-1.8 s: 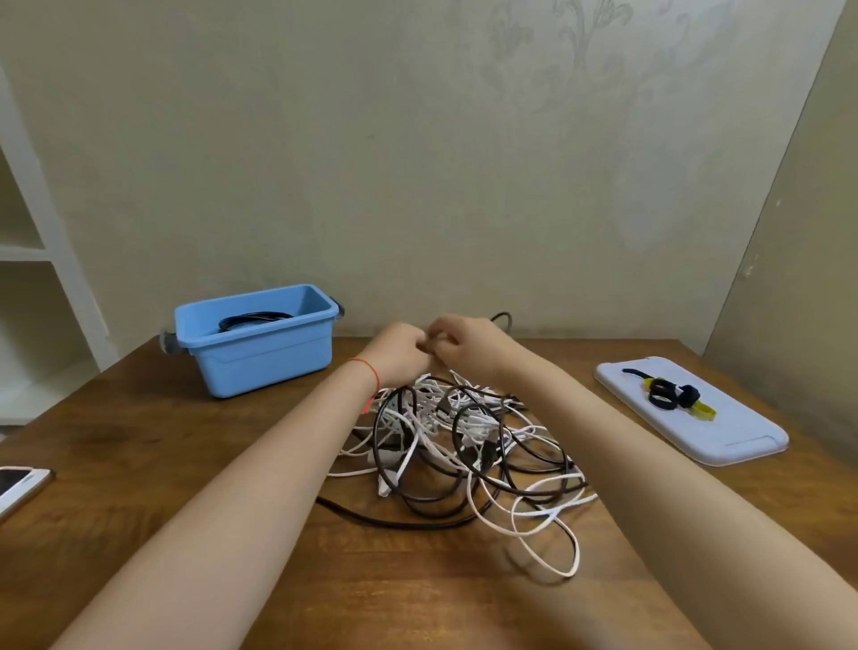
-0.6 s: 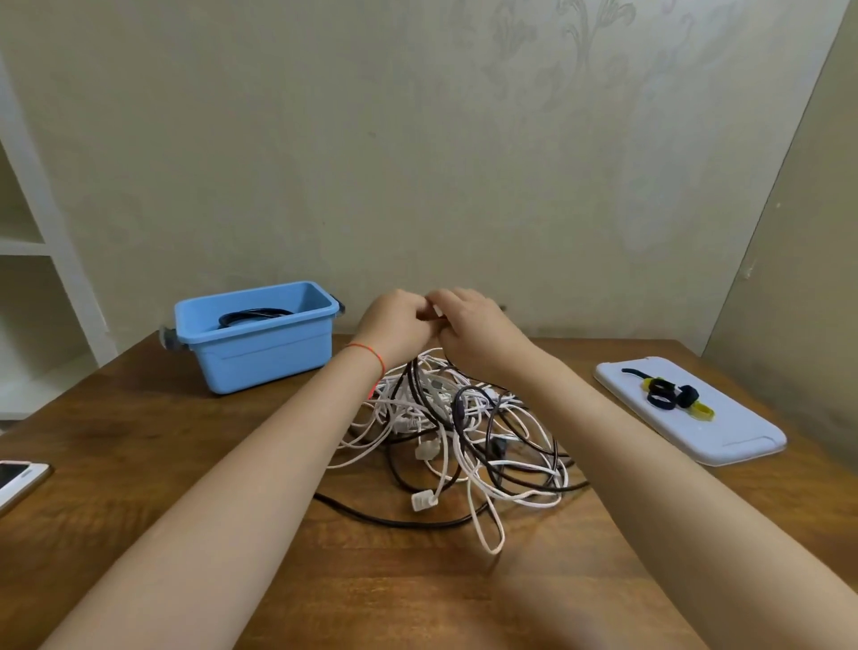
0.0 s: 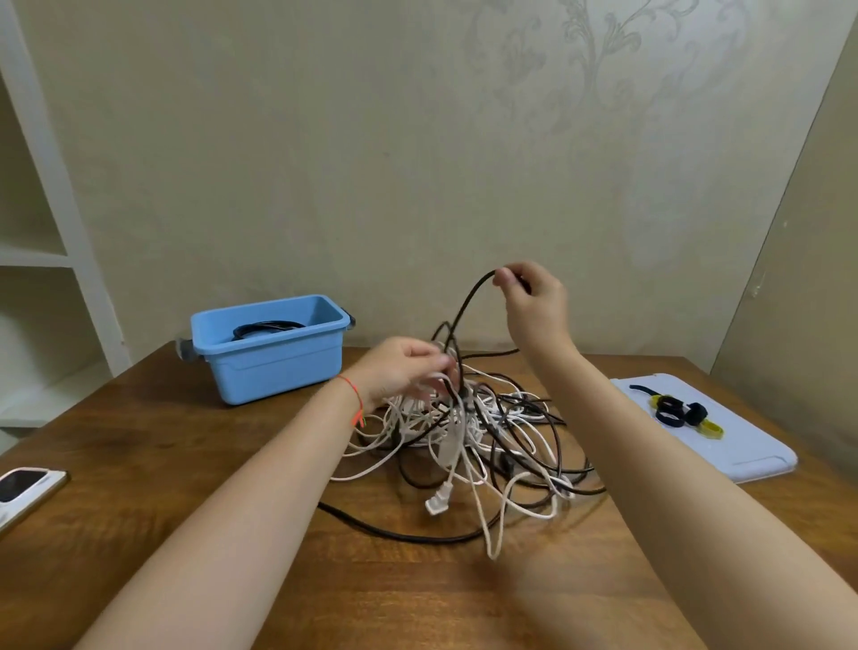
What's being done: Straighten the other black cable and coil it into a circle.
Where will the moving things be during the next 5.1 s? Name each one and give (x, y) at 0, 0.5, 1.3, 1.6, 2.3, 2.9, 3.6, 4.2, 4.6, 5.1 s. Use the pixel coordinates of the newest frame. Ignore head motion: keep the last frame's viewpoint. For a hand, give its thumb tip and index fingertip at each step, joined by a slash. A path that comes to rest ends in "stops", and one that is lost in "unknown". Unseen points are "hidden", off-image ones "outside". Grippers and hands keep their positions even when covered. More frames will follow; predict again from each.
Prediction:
black cable: (480, 375) (515, 387) (532, 396) (546, 380) (499, 391) (528, 378) (524, 370) (514, 370) (513, 361) (490, 356)
tangle of white cables: (442, 429) (422, 426) (432, 442) stops
left hand: (444, 354)/(453, 362) (458, 298)/(464, 300) (415, 312)/(426, 327) (476, 316)/(471, 309) (475, 332)/(463, 345) (475, 296)/(456, 329) (447, 286)/(444, 294) (482, 285)/(483, 310) (502, 311)/(491, 343) (455, 311)/(461, 333)
right hand: (505, 270)/(495, 280) (496, 296)/(486, 276) (569, 290)/(554, 298) (565, 235)/(550, 247) (462, 372)/(466, 376) (535, 344)/(541, 346) (525, 339)/(526, 345) (516, 376)/(520, 379) (522, 315)/(521, 337) (493, 318)/(494, 337)

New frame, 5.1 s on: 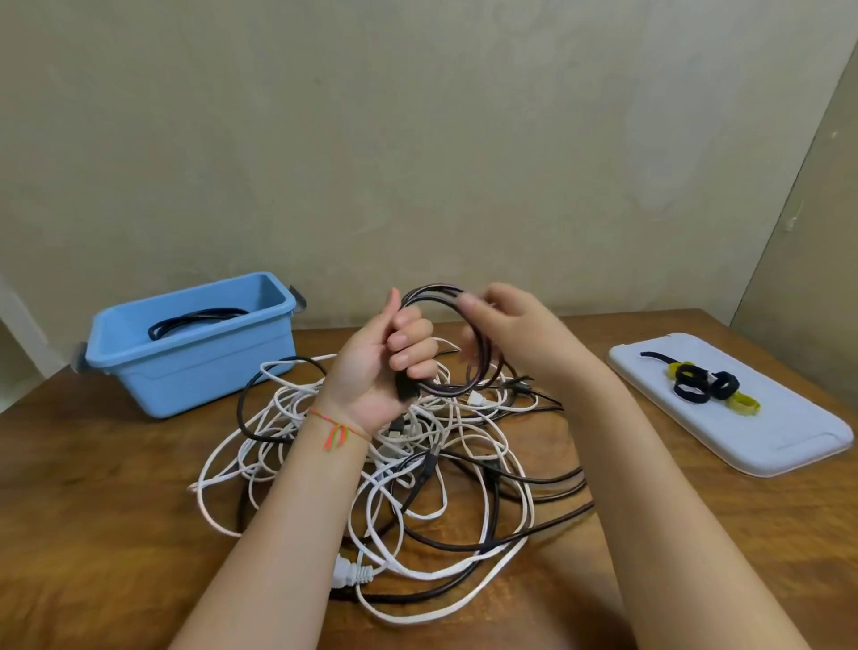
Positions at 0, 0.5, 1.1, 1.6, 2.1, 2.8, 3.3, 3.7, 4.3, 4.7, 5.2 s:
black cable: (456, 348) (452, 346) (384, 311) (430, 310) (463, 323) (419, 325) (445, 338) (404, 317) (439, 365) (435, 349) (370, 316)
left hand: (404, 292)/(409, 324) (417, 301)/(428, 312) (294, 286)/(303, 302) (440, 318)/(425, 344) (435, 311)/(407, 348) (339, 279)/(329, 318) (396, 279)/(387, 322) (339, 267)/(351, 307) (412, 303)/(396, 338) (386, 291)/(363, 322) (288, 279)/(294, 311)
right hand: (456, 296)/(462, 320) (463, 294)/(455, 305) (513, 329)/(513, 324) (440, 363)/(439, 374) (517, 332)/(521, 320) (507, 335)/(512, 340) (491, 294)/(480, 326) (526, 278)/(502, 306) (519, 306)/(552, 339) (455, 332)/(467, 331) (530, 300)/(543, 313)

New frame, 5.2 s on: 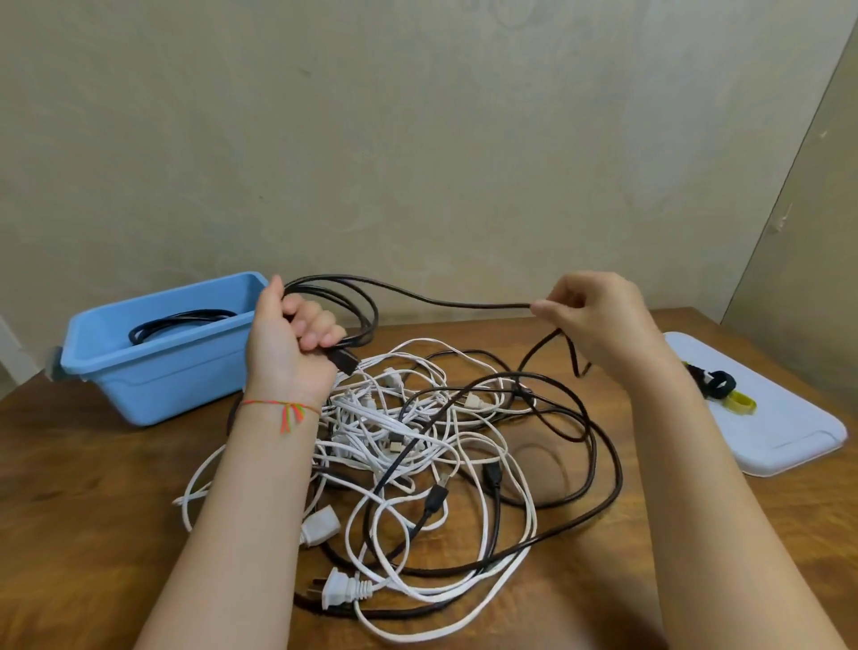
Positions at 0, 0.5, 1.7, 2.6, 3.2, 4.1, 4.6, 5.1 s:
black cable: (369, 315) (400, 326) (442, 370) (455, 361) (466, 368) (386, 302) (435, 315) (451, 406)
left hand: (281, 277)/(288, 310) (360, 257)/(378, 297) (411, 301)/(388, 343) (416, 279)/(394, 341) (433, 290)/(433, 342) (309, 283)/(340, 332) (374, 280)/(428, 310) (448, 321)/(454, 371)
right hand: (533, 299)/(546, 312) (498, 368)/(494, 371) (442, 343)/(431, 331) (460, 270)/(434, 307) (466, 274)/(469, 322) (400, 324)/(416, 342) (479, 254)/(453, 295) (443, 297)/(453, 336)

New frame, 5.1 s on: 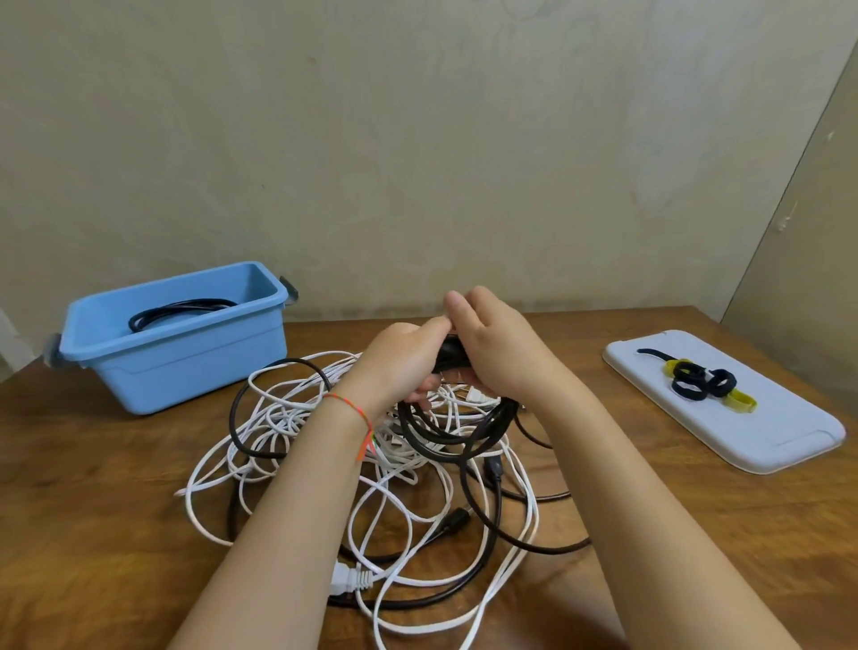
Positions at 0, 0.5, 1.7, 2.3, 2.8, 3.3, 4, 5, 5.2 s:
black cable: (456, 399) (454, 393) (447, 375) (389, 317) (410, 320) (410, 313) (413, 353) (409, 365) (422, 369)
left hand: (454, 314)/(459, 364) (458, 303)/(458, 340) (457, 303)/(440, 347) (347, 252)/(336, 301) (359, 256)/(350, 313) (348, 272)/(368, 324) (400, 271)/(363, 318) (423, 303)/(397, 338) (444, 350)/(427, 350)
right hand: (449, 290)/(459, 329) (456, 287)/(453, 338) (445, 328)/(453, 342) (550, 343)/(568, 344) (473, 338)/(476, 364) (433, 285)/(420, 304) (482, 359)/(483, 362) (481, 310)/(476, 312) (474, 289)/(464, 293)

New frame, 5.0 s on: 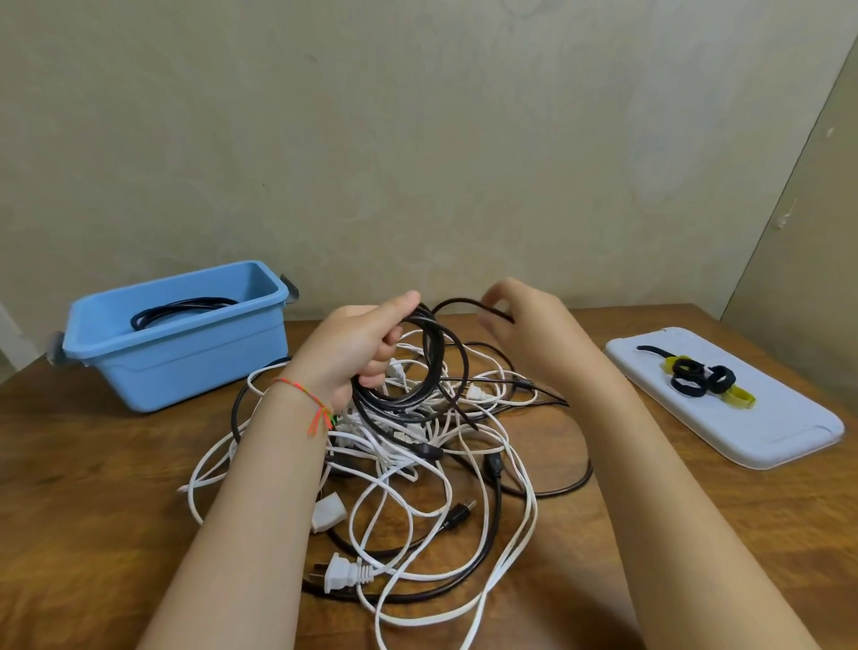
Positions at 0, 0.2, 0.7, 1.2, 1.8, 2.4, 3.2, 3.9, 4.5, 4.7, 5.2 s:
black cable: (409, 362) (422, 365) (453, 357) (434, 347) (432, 374) (341, 307) (430, 353) (429, 357) (417, 402) (434, 395) (451, 419)
left hand: (423, 299)/(397, 335) (443, 346)/(427, 346) (460, 330)/(473, 303) (432, 320)/(438, 321) (444, 342)/(448, 343) (322, 296)/(300, 310) (422, 264)/(389, 308) (411, 293)/(398, 347) (421, 315)/(402, 364) (413, 309)/(384, 370) (452, 309)/(454, 338)
right hand: (480, 307)/(476, 309) (473, 286)/(463, 290) (533, 228)/(516, 237) (579, 268)/(564, 268) (474, 330)/(452, 338) (521, 323)/(555, 340) (442, 342)/(440, 354) (443, 376)/(446, 380) (454, 376)/(468, 370) (458, 348)/(458, 367) (437, 337)/(425, 355)

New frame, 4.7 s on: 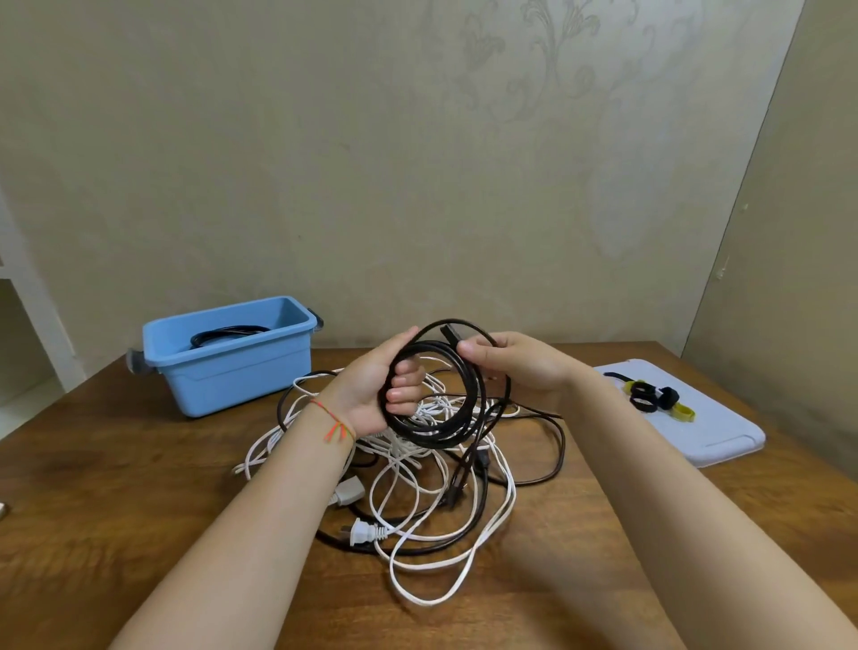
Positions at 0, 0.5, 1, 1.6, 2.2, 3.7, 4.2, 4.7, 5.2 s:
black cable: (437, 389) (449, 408) (448, 410) (440, 396) (435, 385) (440, 369) (418, 324) (428, 337) (431, 384)
left hand: (423, 329)/(402, 370) (450, 328)/(451, 351) (451, 342)/(450, 348) (405, 351)/(407, 359) (396, 356)/(410, 353) (410, 305)/(406, 351) (369, 300)/(393, 312) (374, 296)/(428, 337) (427, 300)/(407, 361)
right hand: (455, 354)/(455, 368) (440, 348)/(430, 363) (448, 355)/(424, 354) (452, 350)/(429, 355) (480, 318)/(457, 326) (440, 321)/(456, 349) (417, 344)/(418, 345) (443, 328)/(443, 347) (438, 374)/(427, 363)

